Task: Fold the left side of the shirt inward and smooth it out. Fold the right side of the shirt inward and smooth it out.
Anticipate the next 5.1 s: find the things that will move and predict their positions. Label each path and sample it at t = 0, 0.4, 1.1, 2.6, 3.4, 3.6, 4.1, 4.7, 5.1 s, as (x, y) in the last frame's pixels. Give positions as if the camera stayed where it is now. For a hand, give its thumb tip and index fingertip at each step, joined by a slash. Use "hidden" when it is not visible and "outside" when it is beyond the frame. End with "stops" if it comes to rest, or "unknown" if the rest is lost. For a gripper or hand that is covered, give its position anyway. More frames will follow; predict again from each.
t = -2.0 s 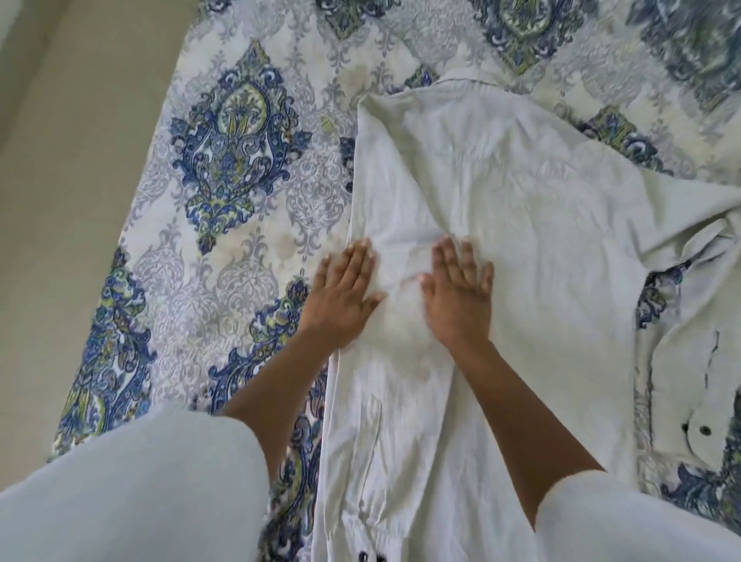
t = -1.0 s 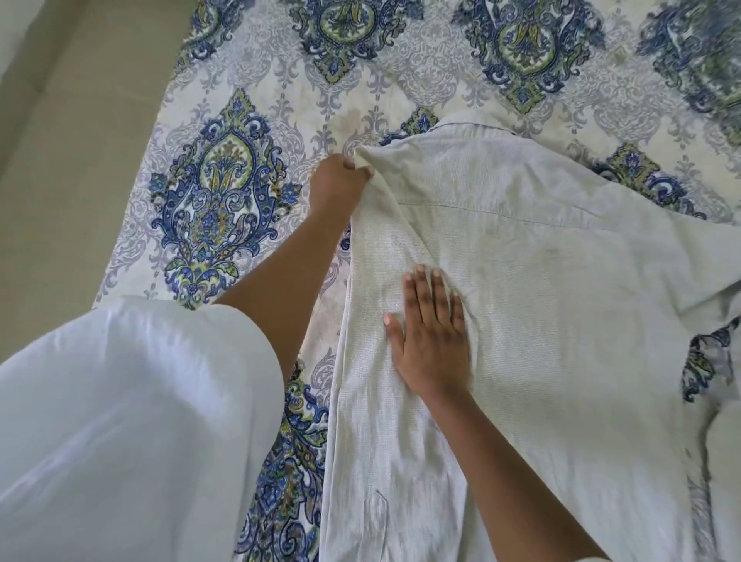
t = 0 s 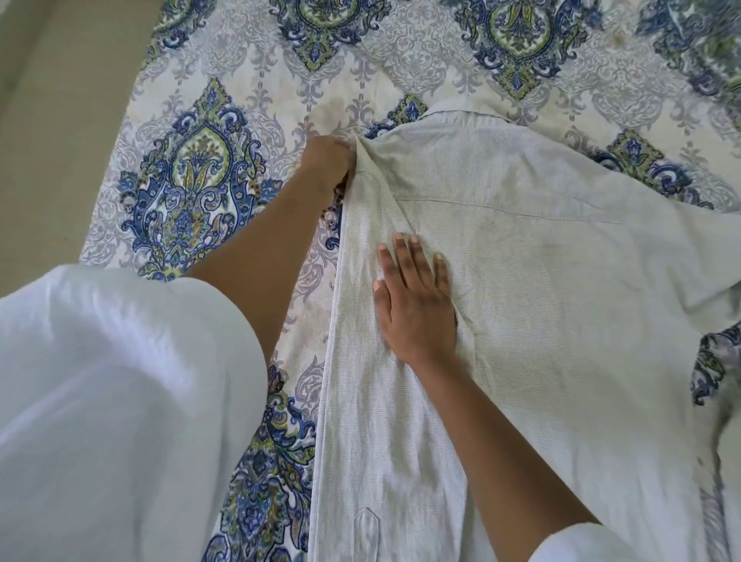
white long-sleeved shirt: (504, 417) (498, 415) (498, 415) (461, 426) (506, 402) (504, 409) (507, 420) (500, 387) (495, 412)
left hand: (343, 156)/(347, 148) (339, 162)/(332, 142) (405, 358)/(397, 308) (561, 392)/(582, 403) outside outside outside outside outside
right hand: (383, 281)/(388, 249) (382, 280)/(389, 249) (466, 420)/(470, 369) outside outside outside outside outside outside

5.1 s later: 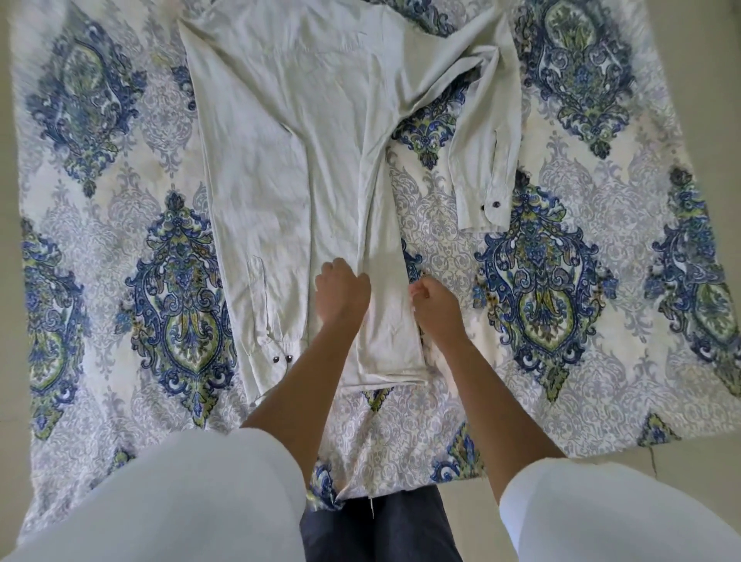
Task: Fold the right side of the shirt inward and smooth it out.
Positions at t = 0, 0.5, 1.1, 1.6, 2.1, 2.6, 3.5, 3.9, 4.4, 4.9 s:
white long-sleeved shirt: (322, 185) (316, 202) (305, 185) (304, 194) (302, 180) (305, 189) (305, 180) stops
left hand: (357, 275)/(347, 272) (377, 152)/(373, 123) (274, 59)/(305, 61) (298, 116)/(290, 80) (267, 100)/(309, 119) (262, 107)/(243, 95) (360, 294)/(357, 295) (362, 340)/(366, 332) (361, 278)/(359, 245) (328, 166)/(324, 143)
right hand: (417, 294)/(406, 295) (418, 137)/(411, 121) (288, 82)/(279, 63) (417, 128)/(444, 105) (283, 133)/(271, 124) (372, 165)/(365, 168) (408, 287)/(412, 286) (410, 341)/(415, 342) (387, 272)/(382, 256) (365, 164)/(365, 153)

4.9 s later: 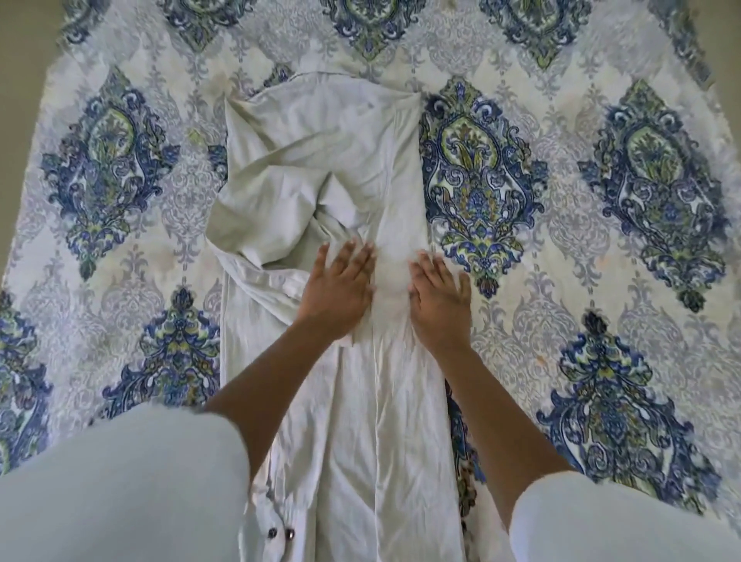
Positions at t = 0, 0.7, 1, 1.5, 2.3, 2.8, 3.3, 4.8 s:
white long-sleeved shirt: (333, 290) (333, 290) (332, 288) (326, 300) (325, 322) (318, 335) (326, 304) (335, 295)
left hand: (370, 282)/(367, 250) (363, 188)/(368, 157) (300, 228)/(308, 216) (251, 303)/(257, 306) (321, 301)/(337, 336) (249, 377)/(254, 294) (371, 413)/(357, 378) (375, 495)/(372, 480)
right hand: (413, 285)/(411, 265) (391, 153)/(395, 128) (357, 198)/(350, 192) (316, 295)/(325, 296) (325, 378)/(308, 348) (335, 315)/(319, 337) (431, 378)/(422, 374) (432, 520)/(429, 510)

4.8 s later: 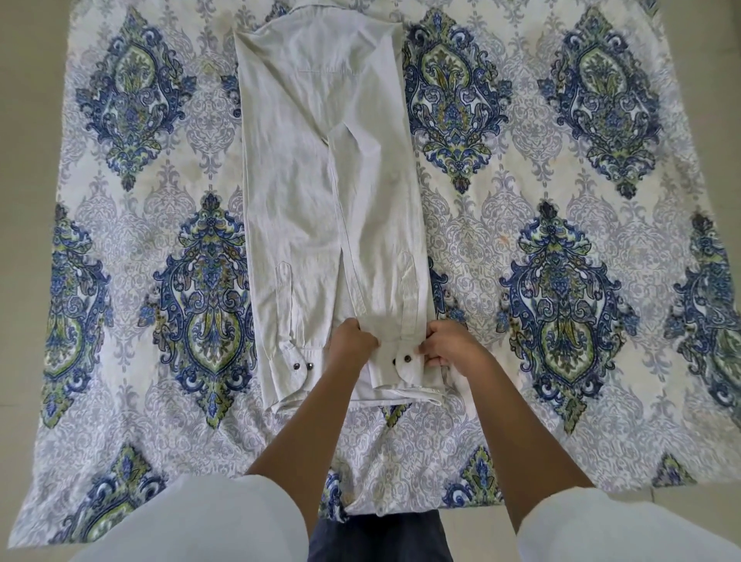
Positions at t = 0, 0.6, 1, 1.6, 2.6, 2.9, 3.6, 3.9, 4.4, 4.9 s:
left hand: (373, 342)/(371, 332) (342, 243)/(355, 251) (331, 141)/(333, 150) (320, 145)/(319, 141) (335, 105)/(331, 112) (333, 110)/(333, 115) (361, 121)/(352, 92) (357, 144)/(344, 114) (349, 254)/(349, 230) (362, 264)/(359, 284)
right hand: (417, 355)/(415, 345) (408, 253)/(410, 259) (395, 138)/(396, 144) (398, 48)/(396, 51) (381, 38)/(377, 40) (377, 53)/(381, 59) (370, 77)/(374, 49) (378, 107)/(383, 83) (385, 238)/(388, 218) (409, 292)/(426, 295)

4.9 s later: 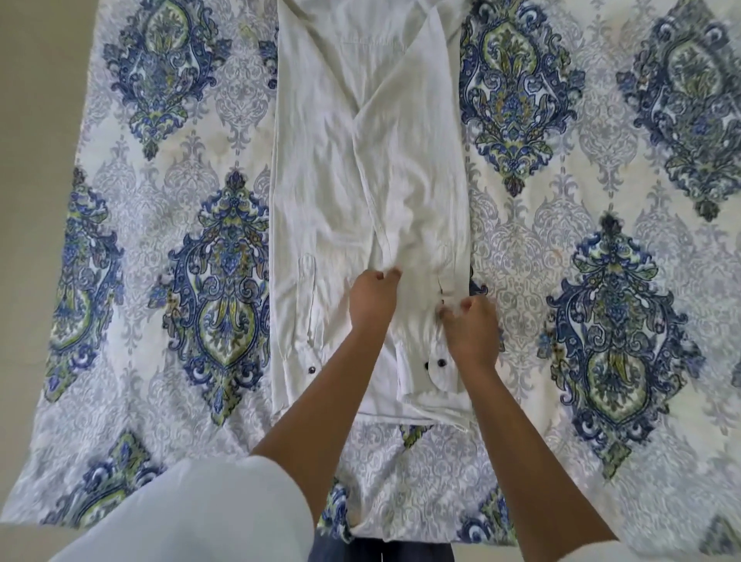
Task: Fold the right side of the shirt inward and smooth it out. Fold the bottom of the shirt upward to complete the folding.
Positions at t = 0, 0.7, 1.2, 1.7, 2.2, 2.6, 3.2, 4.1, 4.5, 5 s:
white long-sleeved shirt: (370, 185) (369, 185) (370, 186) (365, 186) (360, 189) (353, 195) (360, 186) (361, 180) (359, 176) (360, 182)
left hand: (395, 266)/(390, 288) (379, 264)/(368, 248) (399, 355)/(391, 349) (377, 378)/(361, 352) (327, 408)/(335, 402) (301, 398)/(318, 385) (273, 341)/(326, 316) (308, 295)/(323, 287) (302, 315)/(310, 306) (257, 344)/(282, 330)
right hand: (444, 302)/(461, 307) (445, 367)/(455, 363) (447, 386)/(457, 381) (442, 369)/(448, 372) (349, 362)/(348, 364) (370, 349)/(362, 352) (478, 330)/(440, 300) (463, 303)/(420, 292) (442, 301)/(428, 295) (448, 322)/(425, 304)

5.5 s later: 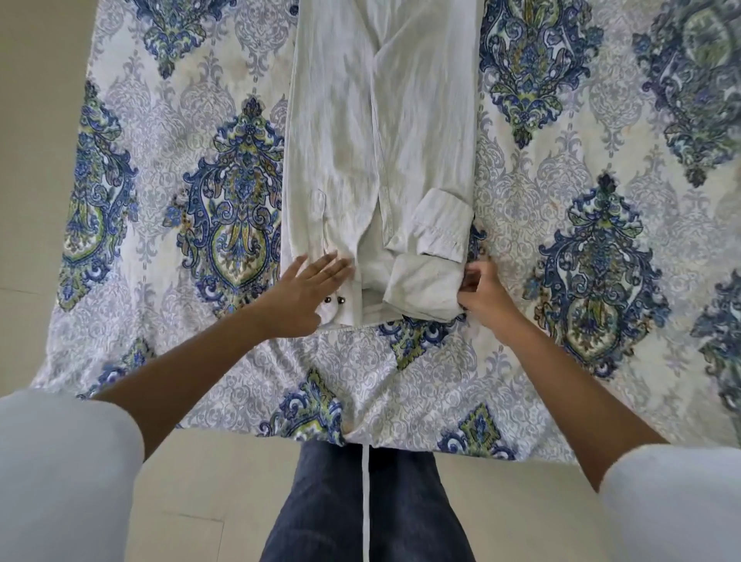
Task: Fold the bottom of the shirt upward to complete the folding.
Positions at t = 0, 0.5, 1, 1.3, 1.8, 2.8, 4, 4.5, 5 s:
white long-sleeved shirt: (380, 118) (377, 130) (376, 135) (377, 141) (379, 136) (384, 122) stops
left hand: (318, 311)/(348, 259) (314, 311)/(311, 311) (289, 320)/(291, 316) (291, 327)/(296, 322) (291, 326)/(290, 322) (404, 250)/(410, 213) (290, 241)/(316, 223) (277, 225)/(322, 206) (287, 224)/(340, 215)
right hand: (454, 294)/(463, 271) (432, 303)/(434, 300) (438, 314)/(442, 320) (449, 318)/(447, 319) (437, 343)/(444, 343) (447, 230)/(446, 189) (474, 259)/(463, 225) (471, 253)/(440, 232) (467, 246)/(417, 236)

